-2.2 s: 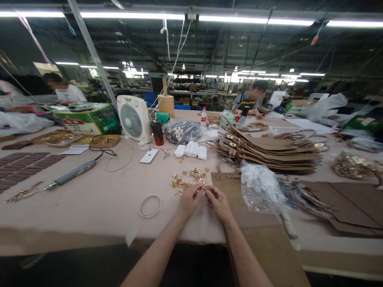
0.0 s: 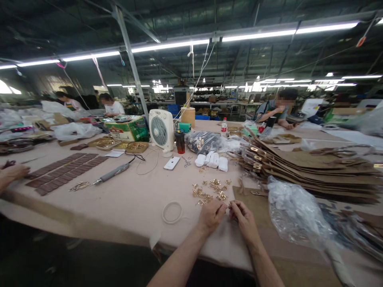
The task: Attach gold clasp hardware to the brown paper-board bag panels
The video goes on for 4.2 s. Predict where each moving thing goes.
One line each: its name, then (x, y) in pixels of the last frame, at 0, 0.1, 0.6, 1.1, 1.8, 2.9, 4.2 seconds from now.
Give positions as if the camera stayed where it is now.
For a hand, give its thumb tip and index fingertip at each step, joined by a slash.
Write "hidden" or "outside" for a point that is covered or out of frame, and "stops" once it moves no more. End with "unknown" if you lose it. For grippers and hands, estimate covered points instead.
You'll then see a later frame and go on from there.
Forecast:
pile of gold clasps: (211, 191) (211, 191) (211, 191) (211, 191) (211, 191) (211, 191) (203, 180)
small gold clasp: (229, 207) (229, 207) (232, 204) (232, 203) (231, 202) (219, 203) hidden
left hand: (225, 206)/(227, 211) (225, 206)/(227, 211) (219, 202)/(221, 197) (197, 185)/(197, 180) (192, 182)/(193, 180) (185, 191)/(186, 185) (198, 201)/(196, 198)
right hand: (233, 204)/(230, 207) (232, 204)/(230, 206) (230, 205)/(229, 200) (230, 206)/(230, 200) (230, 205)/(230, 199) (220, 206)/(218, 199) (196, 185)/(199, 174)

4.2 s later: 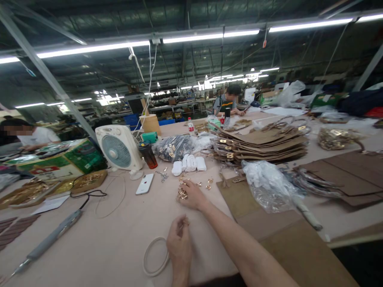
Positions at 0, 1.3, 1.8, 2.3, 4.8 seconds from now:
left hand: (187, 220)/(185, 216) (190, 225)/(186, 220) (198, 226)/(193, 218) (213, 226)/(209, 221) (241, 144)/(250, 142)
right hand: (181, 201)/(180, 187) (183, 199)/(183, 187) (200, 232)/(196, 221) (247, 217)/(240, 214) unknown

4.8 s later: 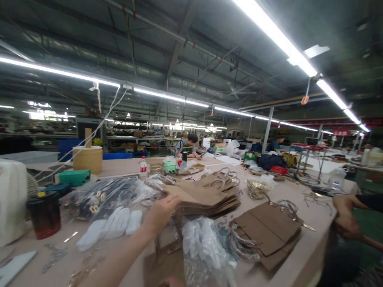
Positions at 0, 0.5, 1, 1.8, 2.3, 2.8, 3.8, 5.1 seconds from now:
brown bag panel with handles: (197, 192) (179, 259) outside (198, 176) (185, 190) (192, 198) stops
crumpled clear plastic bag: (206, 251) (206, 251) (206, 251) (206, 251) (206, 251) (199, 254) outside hidden
left hand: (172, 204)/(181, 200) outside unknown

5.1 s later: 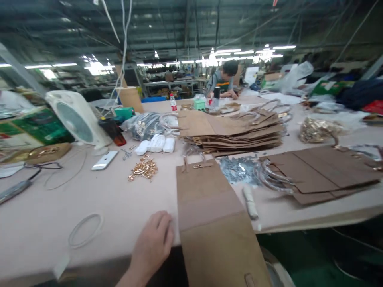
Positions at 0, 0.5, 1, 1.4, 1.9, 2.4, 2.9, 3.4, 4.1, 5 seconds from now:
brown bag panel with handles: (211, 212) (211, 212) (197, 234) (157, 263) (139, 270) (139, 270) (139, 270) (139, 270) (151, 260) (138, 275)
small gold clasp: hidden hidden hidden (147, 235) (138, 221) (139, 219) (143, 218) (143, 223) (149, 223) (141, 201)
left hand: (170, 227)/(174, 221) (172, 201)/(166, 189) (172, 215)/(165, 190) (135, 240)/(133, 213) (128, 230)/(135, 213) (136, 222)/(143, 221) (139, 230)/(145, 215) (139, 233)/(145, 220) (144, 201)/(135, 196) (118, 201)/(134, 196)

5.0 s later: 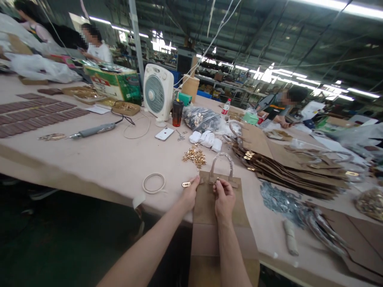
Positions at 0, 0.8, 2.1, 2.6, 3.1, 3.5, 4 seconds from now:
brown bag panel with handles: (214, 238) (213, 234) (209, 219) (212, 207) (213, 204) (215, 222) (222, 235)
small gold clasp: (215, 185) (208, 183) (214, 183) hidden hidden hidden hidden
small gold clasp: hidden hidden hidden hidden (191, 153) (219, 170) (233, 197)
left hand: (202, 176)/(207, 177) (201, 178)/(204, 180) (199, 181)/(197, 186) (196, 180)/(195, 185) (196, 180)/(195, 184) (200, 179)/(199, 182) (210, 173)/(214, 173)
right hand: (217, 182)/(219, 181) (208, 183)/(210, 183) (221, 180)/(217, 180) (190, 157)/(187, 157) (191, 153)/(189, 154) (217, 171)/(218, 166) (232, 198)/(231, 195)

